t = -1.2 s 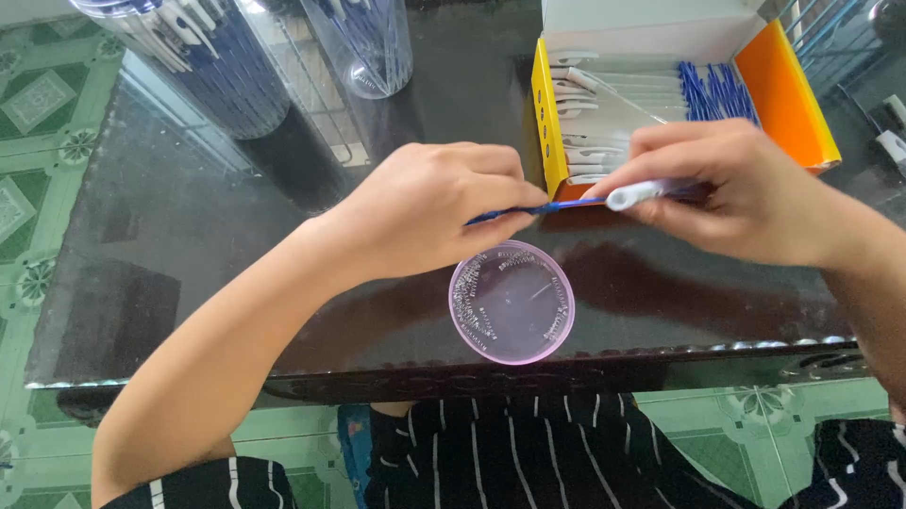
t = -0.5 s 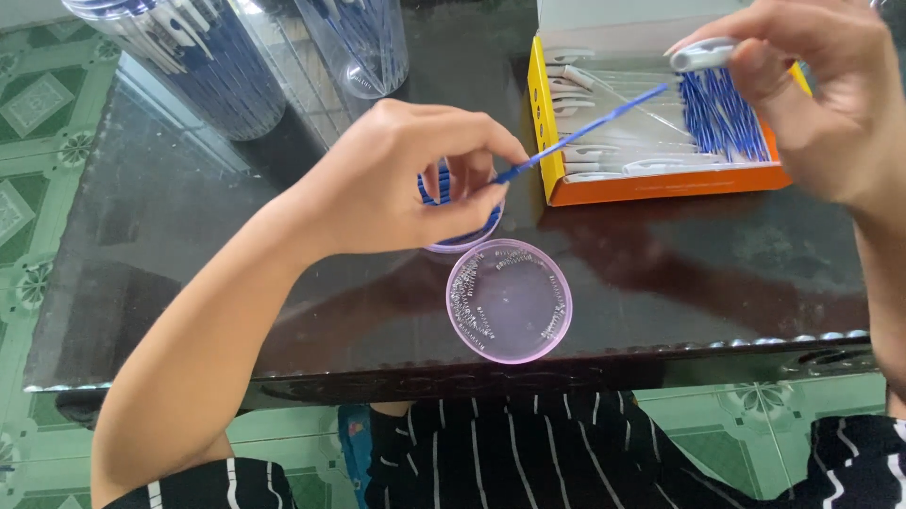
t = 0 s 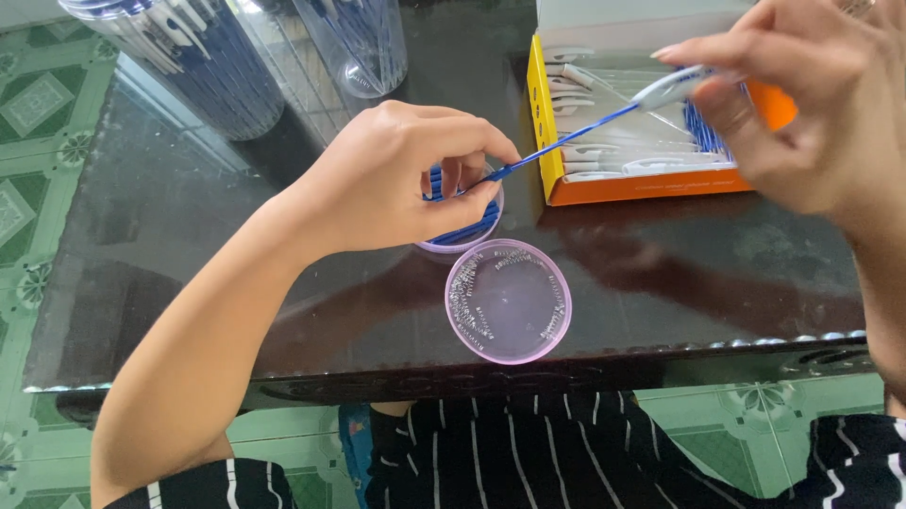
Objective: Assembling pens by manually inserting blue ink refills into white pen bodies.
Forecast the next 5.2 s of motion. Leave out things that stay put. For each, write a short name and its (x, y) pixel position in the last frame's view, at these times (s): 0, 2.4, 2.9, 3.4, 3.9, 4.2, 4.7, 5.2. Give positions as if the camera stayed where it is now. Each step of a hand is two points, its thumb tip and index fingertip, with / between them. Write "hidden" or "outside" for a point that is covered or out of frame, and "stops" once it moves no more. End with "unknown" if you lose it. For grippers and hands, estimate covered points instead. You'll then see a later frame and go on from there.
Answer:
white and clear pen body: hidden (626, 94) (649, 61) (599, 198) (590, 219) (588, 215) (590, 199) (769, 26)
left hand: (490, 187)/(507, 169) (442, 70)/(444, 28) (508, 278)/(487, 258) (484, 274)/(471, 273) (503, 253)/(486, 255) (503, 233)/(484, 239) (529, 209)/(517, 206) (467, 176)/(460, 162)
right hand: (700, 77)/(671, 52) (659, 123)/(641, 102) (688, 88)/(673, 68) (609, 212)/(628, 205) (598, 240)/(611, 228) (601, 229)/(616, 221) (598, 214)/(583, 203) (693, 79)/(779, 91)

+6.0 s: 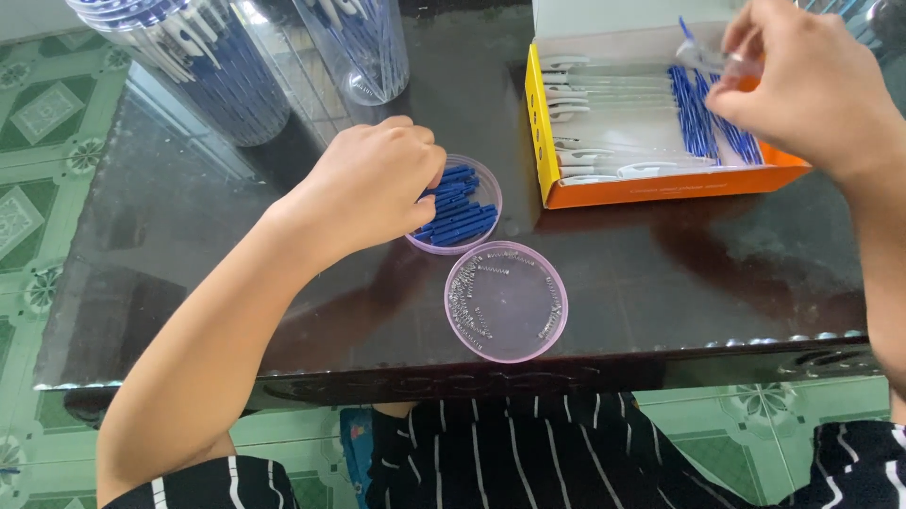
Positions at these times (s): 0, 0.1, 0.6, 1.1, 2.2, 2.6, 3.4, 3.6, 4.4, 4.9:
white and clear pen body: (719, 61) (728, 48) (643, 198) (649, 201) (708, 65) (719, 59) (589, 181) (588, 174) (582, 199) hidden
short blue pen plunger: hidden hidden (492, 186) (504, 197) (512, 156) (492, 137) (520, 196) (505, 186) (523, 206) hidden
thin blue ink refill: (694, 42) (694, 27) (587, 199) (585, 202) (611, 130) (590, 95) hidden hidden hidden hidden
left hand: (422, 191)/(416, 189) (430, 190)/(424, 184) (479, 183)/(463, 179) (492, 191)/(474, 193) (494, 175)/(503, 164) (476, 153)/(481, 145) (524, 203)/(528, 183) (530, 223)/(515, 165) (532, 202)/(512, 191) unknown
right hand: (718, 92)/(736, 58) (705, 80)/(712, 38) (612, 217)/(571, 197) (614, 220)/(574, 200) (736, 40)/(701, 84) (717, 47)/(694, 51) (573, 186)/(567, 164) (587, 176)/(572, 154) (580, 211)/(573, 182) (632, 141)/(621, 101)

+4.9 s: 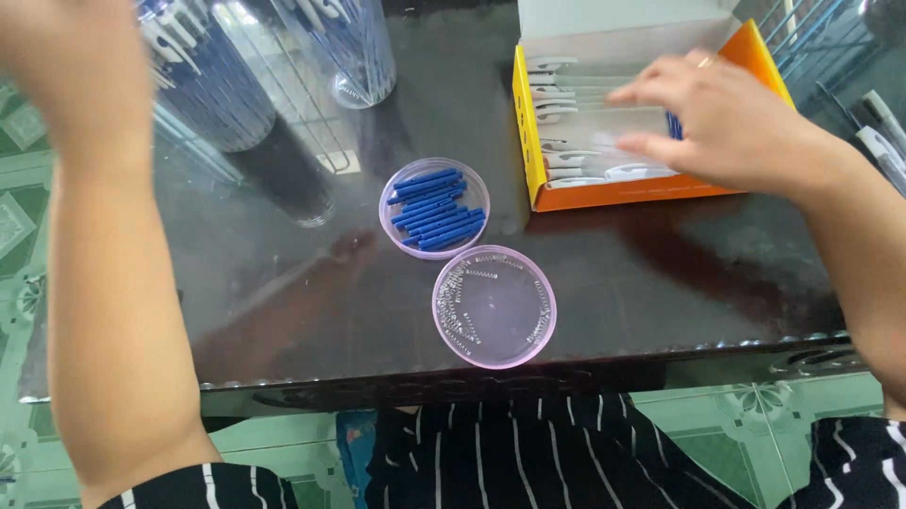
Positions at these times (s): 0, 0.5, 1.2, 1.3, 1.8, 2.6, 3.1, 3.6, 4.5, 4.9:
white and clear pen body: hidden (612, 139) (577, 182) (571, 190) (559, 191) (731, 21) (708, 57) (741, 25) (662, 163) (622, 187)
short blue pen plunger: hidden hidden hidden hidden hidden hidden hidden (456, 165) (496, 191) (516, 198)
thin blue ink refill: hidden hidden hidden hidden hidden hidden hidden (703, 32) (584, 185) (572, 203)
right hand: (620, 143)/(609, 102) (623, 143)/(617, 132) (594, 184)/(591, 174) (594, 198)/(585, 182) (578, 201)/(571, 176) (712, 87)/(747, 61) (707, 121)/(722, 95) (709, 56)/(725, 52) (643, 195)/(602, 176) (610, 233)/(592, 194)

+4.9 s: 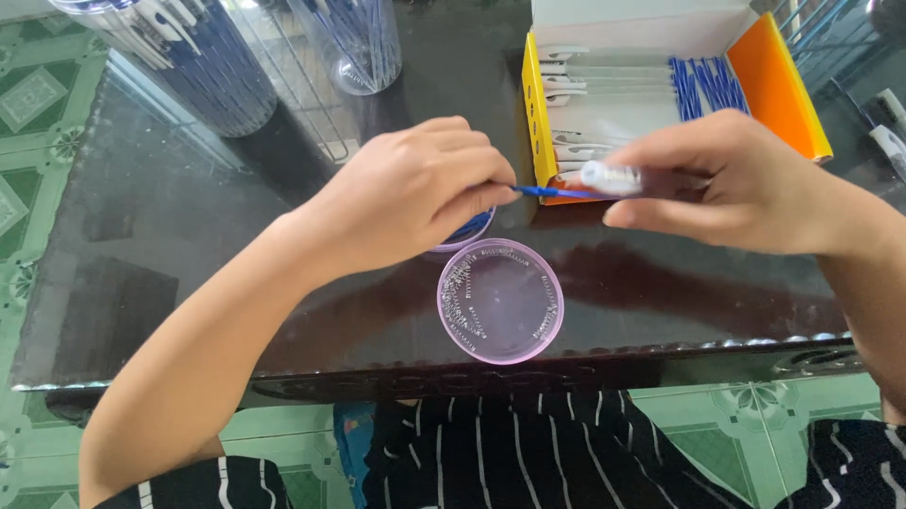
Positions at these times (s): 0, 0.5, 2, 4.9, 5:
white and clear pen body: (634, 180) (736, 30) (584, 170) hidden hidden
short blue pen plunger: (527, 189) (494, 106) (520, 184) hidden hidden
thin blue ink refill: (583, 195) (607, 75) hidden hidden hidden
left hand: (506, 194)/(498, 192) (464, 118)/(467, 128) (507, 193)/(504, 192) unknown
right hand: (621, 227)/(603, 186) (761, 23)/(724, 28) (584, 168)/(583, 151) (616, 139)/(621, 131) (624, 130)/(622, 126)

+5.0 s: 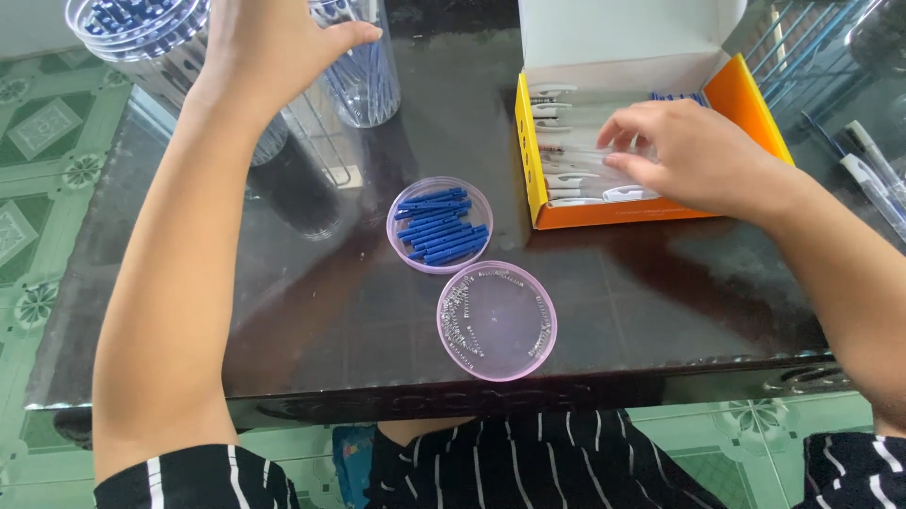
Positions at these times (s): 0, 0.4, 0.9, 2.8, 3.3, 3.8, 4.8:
clear plastic jar partly filled with pens: (355, 59) (351, 60) hidden hidden (350, 103) (336, 115) (336, 115)
white and clear pen body: (595, 154) (595, 142) (597, 143) (597, 136) (596, 135) (608, 115) (611, 149)
right hand: (610, 159)/(608, 155) (622, 147)/(614, 144) (622, 148)/(615, 145) (627, 140)/(619, 140) (626, 140)/(619, 141) (624, 124)/(630, 129) (598, 162)/(595, 146)

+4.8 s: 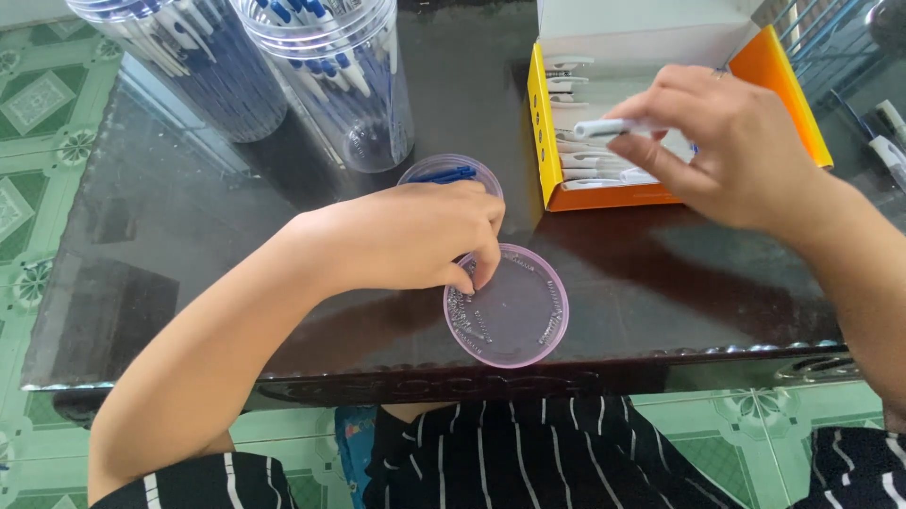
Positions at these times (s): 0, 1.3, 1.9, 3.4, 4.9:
white and clear pen body: (630, 127) (605, 181) (591, 189) (781, 52) (691, 90)
short blue pen plunger: hidden hidden hidden (507, 151) (532, 156)
thin blue ink refill: hidden hidden hidden (665, 50) (617, 147)
left hand: (465, 295)/(470, 295) (549, 206)/(541, 194) (549, 214)/(566, 169) (488, 157)/(486, 148) (513, 170)/(546, 144)
right hand: (616, 141)/(612, 124) (599, 190)/(591, 165) (590, 191)/(583, 161) (707, 76)/(685, 66) (703, 101)/(629, 92)

